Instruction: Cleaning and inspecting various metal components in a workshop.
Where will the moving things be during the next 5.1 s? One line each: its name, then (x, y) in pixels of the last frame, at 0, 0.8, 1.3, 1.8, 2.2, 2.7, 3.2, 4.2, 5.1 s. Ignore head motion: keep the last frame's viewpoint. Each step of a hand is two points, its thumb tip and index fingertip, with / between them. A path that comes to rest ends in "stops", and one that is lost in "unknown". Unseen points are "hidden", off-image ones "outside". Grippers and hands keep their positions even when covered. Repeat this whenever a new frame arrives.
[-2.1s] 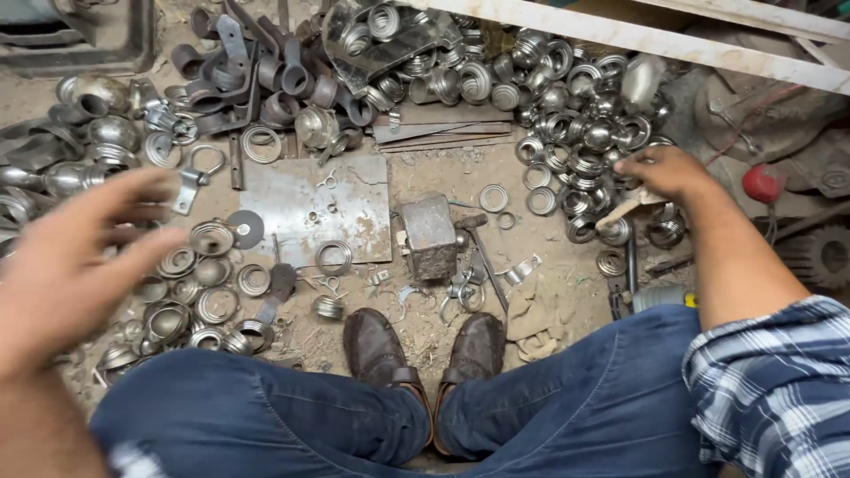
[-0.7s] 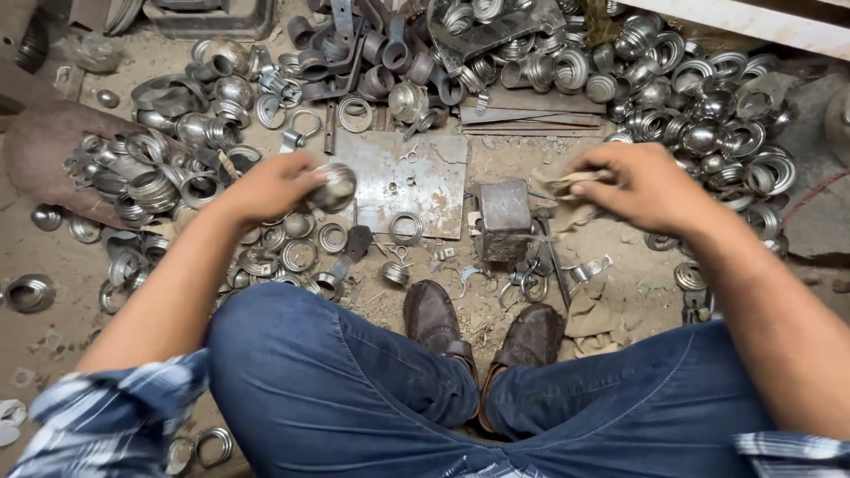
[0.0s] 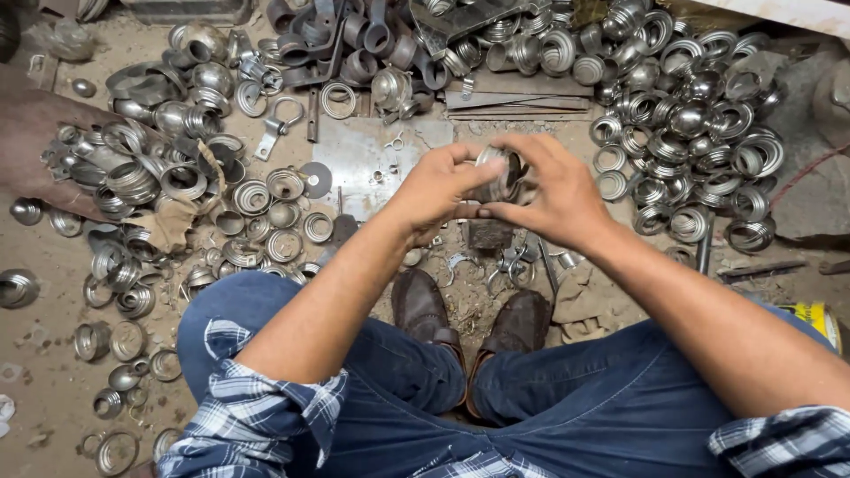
beige cleaning cloth: (523, 186) (514, 217) (527, 199) (493, 142) (529, 151) (524, 146) (498, 164) (578, 143) (515, 227)
ridged steel ring: (494, 174) (510, 163) (498, 143) (507, 186) (508, 170) (520, 188) (518, 163) (505, 190) (516, 169)
left hand: (492, 162)/(495, 158) (479, 201)/(472, 122) (506, 182)/(490, 152) (507, 215)/(503, 180) (528, 192)/(514, 129) (507, 155)/(524, 168) (533, 191)/(521, 149) (498, 148)/(525, 181) (528, 206)/(523, 133)
right hand: (487, 211)/(498, 138) (523, 174)/(514, 128) (534, 146)/(510, 133) (528, 173)/(516, 157) (519, 164)/(527, 131) (524, 158)/(533, 148) (522, 169)/(523, 146) (521, 182)/(517, 164) (524, 194)/(507, 184)

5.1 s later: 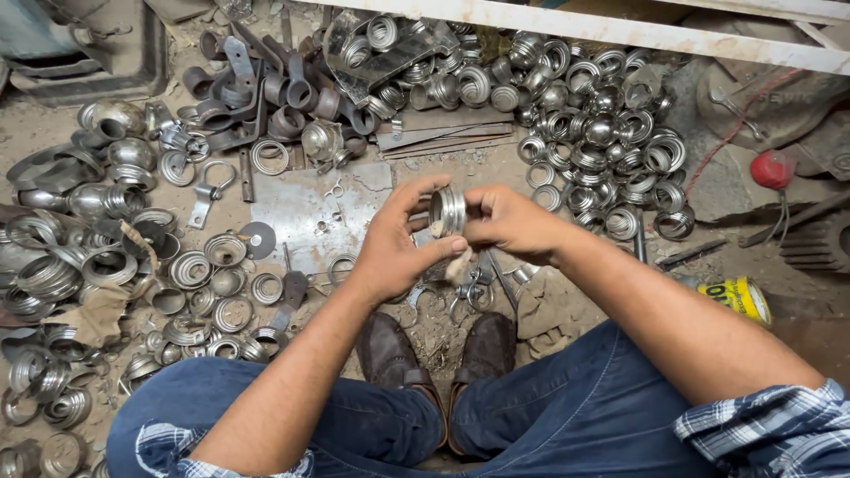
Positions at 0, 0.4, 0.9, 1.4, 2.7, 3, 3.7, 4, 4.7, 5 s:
beige cleaning cloth: (458, 266) (435, 213) (434, 187) (455, 264) (456, 186) (468, 183) (456, 174) (470, 193) (434, 176) (475, 184)
ridged steel ring: (448, 212) (453, 209) (437, 219) (431, 211) (441, 194) (449, 191) (453, 213) (460, 208) (445, 203) (454, 192)
left hand: (463, 248)/(446, 179) (459, 246)/(447, 179) (418, 204)/(439, 173) (441, 246)/(433, 174) (448, 221)/(445, 210) (454, 229)/(451, 214) (465, 240)/(470, 227) (466, 245)/(476, 226) (456, 225)/(464, 206) (462, 221)/(468, 203)
right hand: (461, 233)/(444, 225) (471, 192)/(475, 176) (451, 198)/(445, 192) (440, 237)/(424, 230) (459, 169)/(449, 152) (476, 165)/(464, 157) (463, 184)/(450, 174) (473, 171)/(455, 172) (458, 179)/(448, 162) (488, 155)/(473, 157)

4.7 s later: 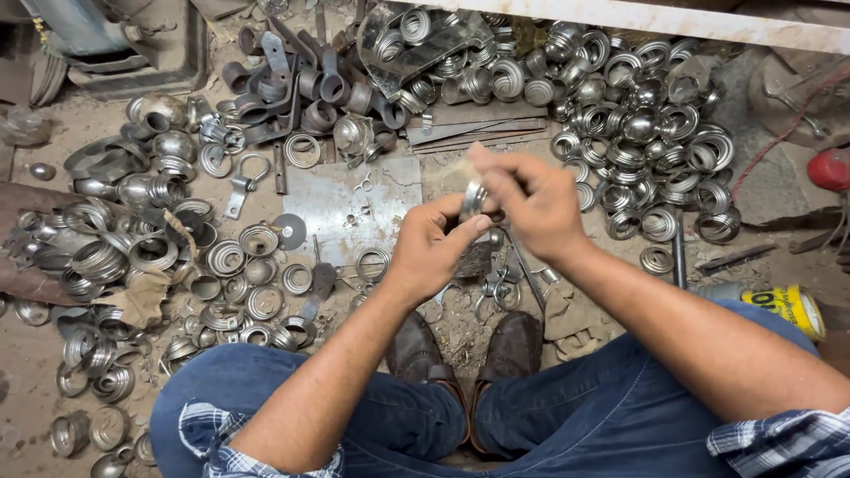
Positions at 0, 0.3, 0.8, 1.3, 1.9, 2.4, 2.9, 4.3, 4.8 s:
beige cleaning cloth: (464, 173) (506, 181) (485, 171) (485, 172) (508, 177) (508, 177) (493, 187) (472, 252) (555, 157)
ridged steel ring: (474, 200) (484, 190) (473, 198) (484, 198) (482, 186) (454, 185) (459, 196) (452, 202) (530, 148)
left hand: (485, 223)/(494, 204) (491, 219)/(498, 201) (489, 227)/(494, 199) (490, 227)/(484, 215) (492, 227)/(475, 219) (459, 183)/(461, 160) (449, 187)/(457, 165) (464, 200)/(463, 175) (398, 201)/(391, 205)
right hand: (488, 177)/(478, 159) (521, 152)/(505, 153) (490, 170)/(476, 155) (499, 158)/(481, 154) (507, 154)/(483, 148) (497, 176)/(494, 159) (501, 169)/(495, 157) (467, 230)/(455, 233) (547, 157)/(542, 150)

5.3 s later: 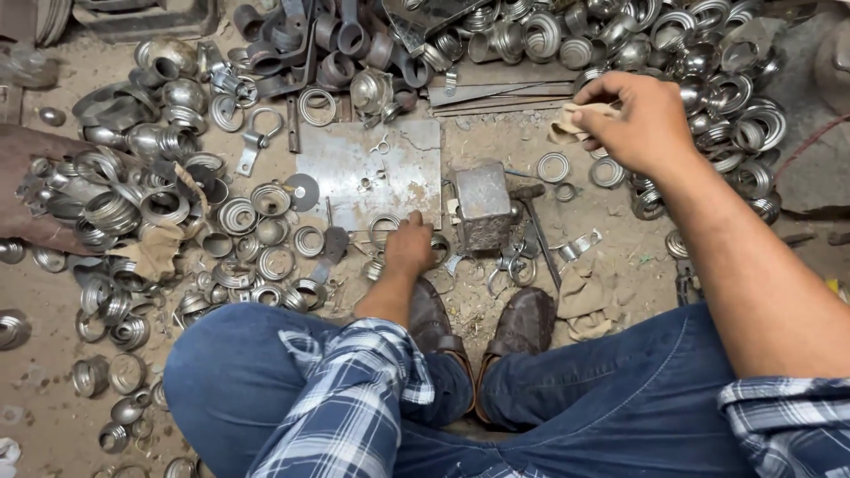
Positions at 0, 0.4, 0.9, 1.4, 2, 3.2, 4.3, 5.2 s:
beige cleaning cloth: (579, 121) (546, 127) (512, 118) (504, 102) (461, 127) (502, 109) (503, 117) (488, 113)
stepped steel ring: (433, 248) (452, 193) (511, 159) (525, 133) (493, 166) (507, 131) (517, 151) (511, 152)
left hand: (432, 258)/(428, 235) (459, 211)/(452, 196) (502, 177)/(512, 155) (511, 179)/(521, 160) (498, 173)/(508, 163) (489, 162)/(507, 149) (503, 173)/(514, 153) (498, 171)/(510, 154)
right hand: (577, 117)/(579, 102) (561, 134)/(546, 113) (530, 126)/(525, 107) (548, 112)/(536, 105) (512, 140)/(507, 125) (542, 119)/(532, 107) (538, 120)/(525, 114) (526, 130)/(526, 124)

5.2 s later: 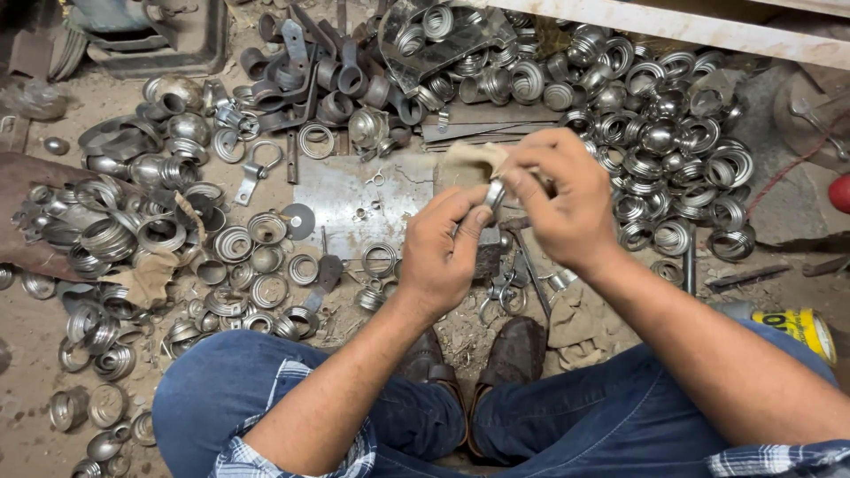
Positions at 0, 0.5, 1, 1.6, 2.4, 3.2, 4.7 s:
beige cleaning cloth: (475, 158) (475, 160) (478, 161) (475, 165) (480, 157) (489, 146) (488, 141)
stepped steel ring: (494, 197) (488, 202) (489, 207) (490, 209) (501, 204) (508, 182) (498, 187)
left hand: (484, 211)/(496, 195) (481, 211)/(488, 196) (481, 211)/(487, 202) (485, 211)/(487, 209) (506, 225)/(508, 197) (504, 222)/(513, 204) (489, 212)/(499, 197)
right hand: (510, 174)/(510, 168) (500, 183)/(500, 177) (494, 190)/(499, 179) (496, 197)/(499, 189) (511, 199)/(507, 178) (531, 169)/(520, 149) (526, 180)/(518, 150)

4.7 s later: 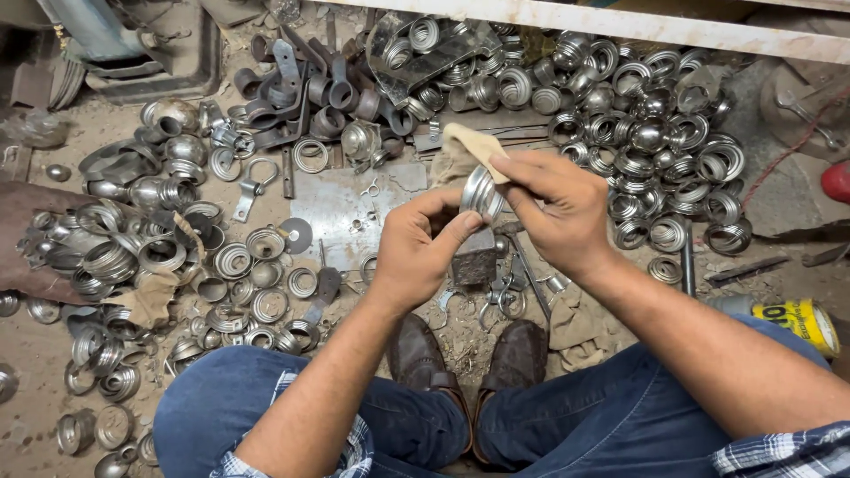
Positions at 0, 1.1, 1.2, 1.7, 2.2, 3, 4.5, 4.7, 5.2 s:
beige cleaning cloth: (470, 150) (444, 175) (459, 149) (476, 146) (462, 161) (458, 160) (452, 171) (464, 196) (445, 192)
stepped steel ring: (482, 194) (462, 219) (479, 202) (482, 194) (488, 196) (497, 201) (484, 205) (498, 203) (496, 196)
left hand: (474, 219)/(484, 204) (470, 226)/(473, 217) (478, 226)/(480, 206) (477, 216)/(484, 190) (480, 223)/(489, 202) (485, 232)/(488, 209) (492, 238)/(498, 213) (502, 251)/(506, 224) (488, 240)/(509, 223)
right hand: (509, 186)/(499, 157) (484, 223)/(471, 215) (503, 179)/(490, 173) (505, 186)/(503, 171) (514, 172)/(505, 164) (523, 173)/(505, 167) (486, 232)/(485, 163) (491, 229)/(490, 191) (522, 201)/(492, 201)

